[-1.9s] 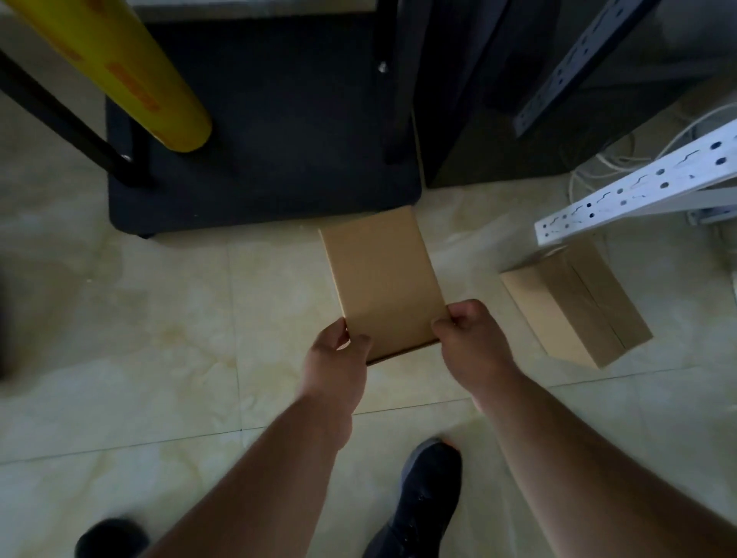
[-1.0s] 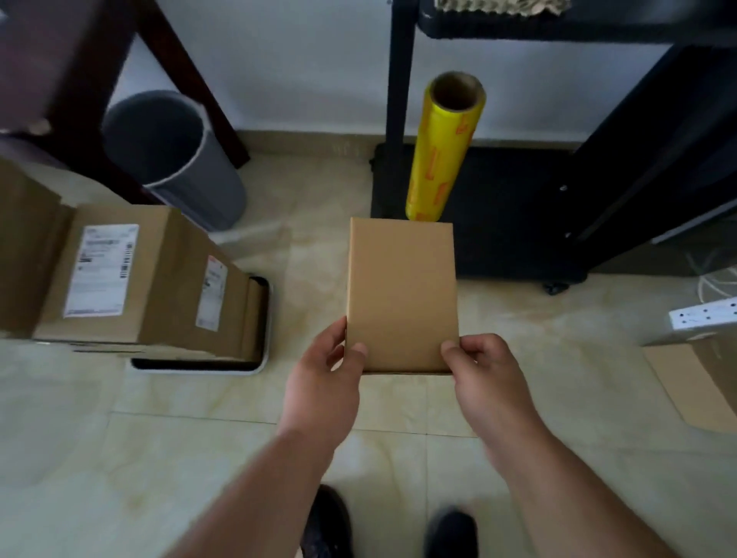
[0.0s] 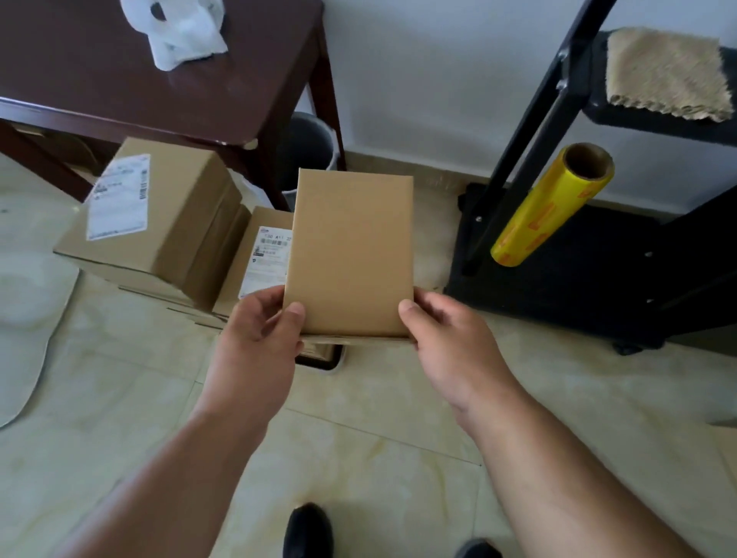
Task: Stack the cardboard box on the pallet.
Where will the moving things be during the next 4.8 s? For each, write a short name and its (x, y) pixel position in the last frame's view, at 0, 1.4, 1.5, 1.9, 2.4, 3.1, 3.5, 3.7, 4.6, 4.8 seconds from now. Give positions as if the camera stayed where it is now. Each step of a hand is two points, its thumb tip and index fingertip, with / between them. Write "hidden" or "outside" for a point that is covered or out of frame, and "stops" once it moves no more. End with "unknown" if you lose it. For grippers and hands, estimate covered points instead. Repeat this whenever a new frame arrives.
plain brown cardboard box: (351, 255) (279, 237) (278, 236) (271, 235) (268, 239) (259, 237) stops
left hand: (292, 304)/(291, 290) (228, 293)/(227, 319) (223, 290)/(233, 310) (210, 293)/(217, 309) (208, 302)/(217, 312) (271, 337)/(275, 348) (459, 354)/(427, 355) (574, 372)/(522, 364) outside outside
right hand: (404, 299)/(390, 297) (264, 280)/(251, 274) (260, 279)/(248, 275) (247, 283)/(252, 272) (246, 289)/(247, 281) (343, 292)/(341, 301) (509, 333)/(502, 329) (627, 372)/(613, 368) outside outside

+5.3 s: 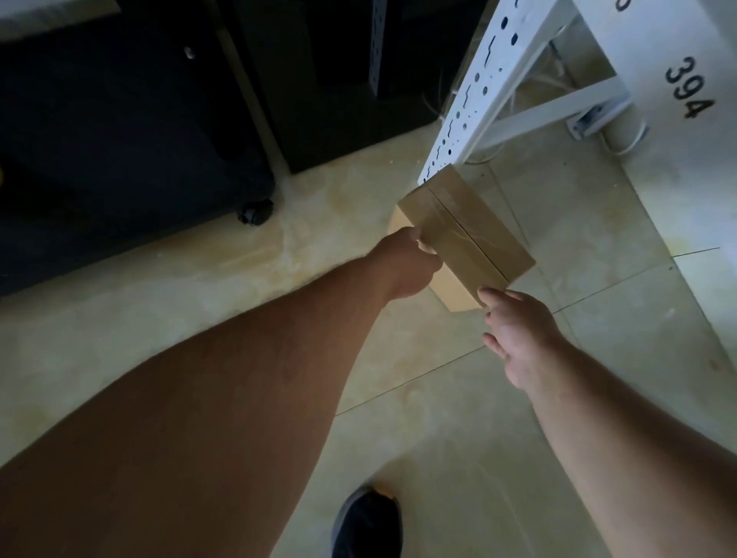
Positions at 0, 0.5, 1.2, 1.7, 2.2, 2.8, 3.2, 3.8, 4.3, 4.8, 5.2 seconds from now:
taped brown cardboard box: (463, 238) (462, 240) (389, 283) (254, 325) outside outside hidden hidden hidden hidden hidden
left hand: (437, 254)/(416, 229) (407, 218)/(384, 177) (307, 278)/(299, 278) (52, 378)/(79, 391) outside unknown
right hand: (478, 286)/(488, 290) (482, 287)/(503, 288) (425, 280)/(434, 302) (238, 279)/(279, 306) outside unknown

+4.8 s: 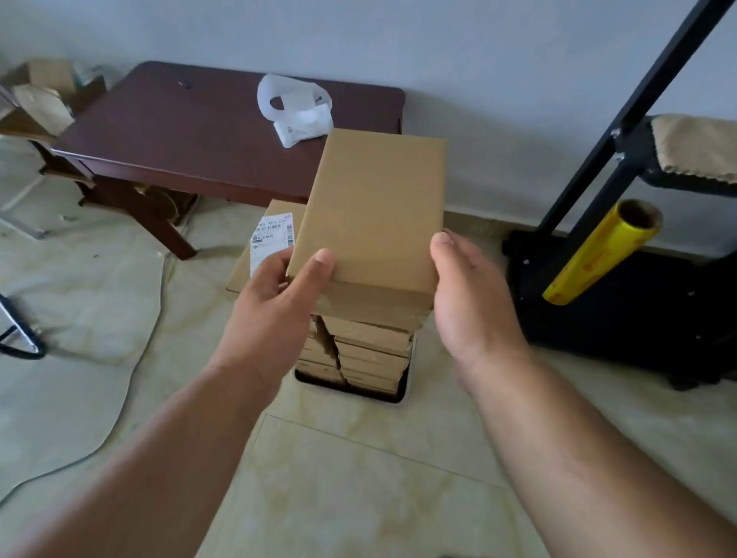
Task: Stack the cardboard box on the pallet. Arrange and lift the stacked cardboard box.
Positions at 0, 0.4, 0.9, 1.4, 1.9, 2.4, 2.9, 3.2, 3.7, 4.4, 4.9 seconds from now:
taped brown cardboard box: (371, 224) (332, 217) (313, 226) (309, 231) (309, 231) (309, 231) (309, 231) hidden hidden hidden hidden
left hand: (325, 253)/(327, 250) (284, 235)/(296, 244) (265, 240)/(284, 250) (229, 247)/(251, 255) (232, 369)/(229, 357) (266, 394)/(251, 373) (272, 399)/(260, 377) (287, 396)/(274, 373) (299, 391)/(285, 363) (302, 392)/(290, 367) (303, 389)/(290, 365)
right hand: (440, 237)/(416, 239) (382, 228)/(375, 247) (354, 235)/(347, 250) (363, 251)/(361, 255) (356, 400)/(373, 391) (372, 405)/(401, 391) (364, 423)/(392, 414) (377, 409)/(407, 398) (374, 405)/(410, 385) (381, 406)/(417, 389) (375, 407)/(395, 406)

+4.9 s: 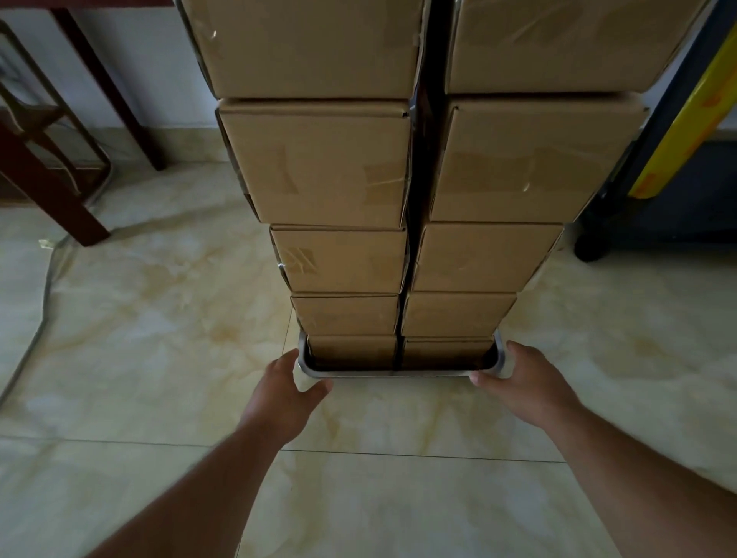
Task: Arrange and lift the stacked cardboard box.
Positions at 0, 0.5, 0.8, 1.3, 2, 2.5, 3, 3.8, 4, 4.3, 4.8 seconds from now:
plain brown cardboard box: (564, 40) (565, 49) (565, 44) (554, 38) (543, 34) outside stops
metal tray: (401, 373) (399, 372) (400, 366) (399, 351) (399, 328) (410, 327) stops
stack of cardboard boxes: (412, 236) (413, 238) (413, 238) (409, 234) (406, 226) (404, 227) (405, 232) (410, 224) stops
left hand: (329, 377)/(294, 345) (326, 375)/(306, 350) (323, 370)/(303, 342) (323, 360)/(301, 332) (324, 351)/(303, 324) (316, 342)/(293, 318) (326, 327)/(328, 290) (296, 299)/(286, 278) (262, 248)/(273, 243) (269, 173)/(308, 184) (289, 175)/(324, 178)
right hand: (469, 374)/(497, 368) (469, 373)/(495, 367) (470, 367)/(494, 355) (467, 358)/(488, 346) (466, 345)/(488, 333) (485, 335)/(504, 319) (506, 280)/(481, 289) (532, 256)/(502, 271) (553, 215)/(523, 239) (538, 187)/(512, 195) (521, 204)/(496, 203)

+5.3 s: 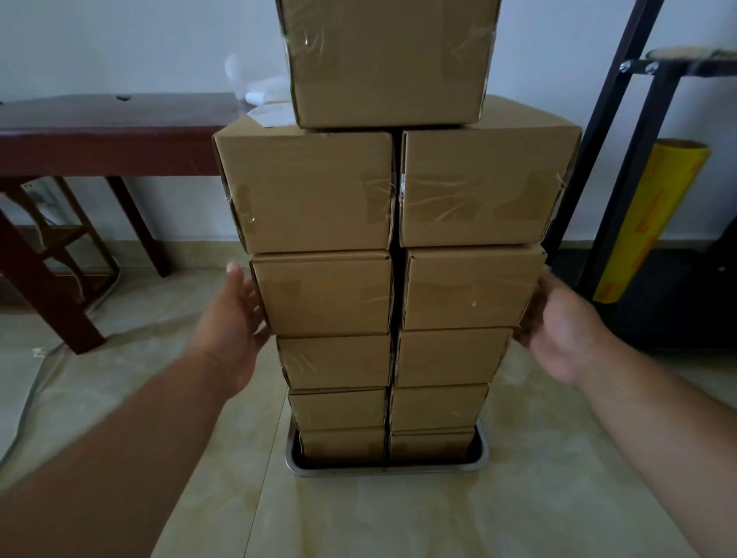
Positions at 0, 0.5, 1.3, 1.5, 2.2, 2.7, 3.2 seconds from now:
plain brown cardboard box: (484, 182) (489, 184) (492, 186) (491, 186) (493, 184) (501, 162) (501, 162)
stack of cardboard boxes: (395, 339) (397, 340) (400, 330) (401, 332) (404, 327) (412, 317) (412, 317)
left hand: (236, 265)/(287, 267) (221, 195)/(298, 193) (204, 153)/(295, 158) (207, 151)/(299, 156) (202, 152)/(293, 156) outside outside
right hand: (532, 268)/(499, 277) (563, 199)/(502, 209) (618, 131)/(528, 140) (617, 134)/(527, 140) (605, 142)/(522, 144) outside/(590, 40) outside

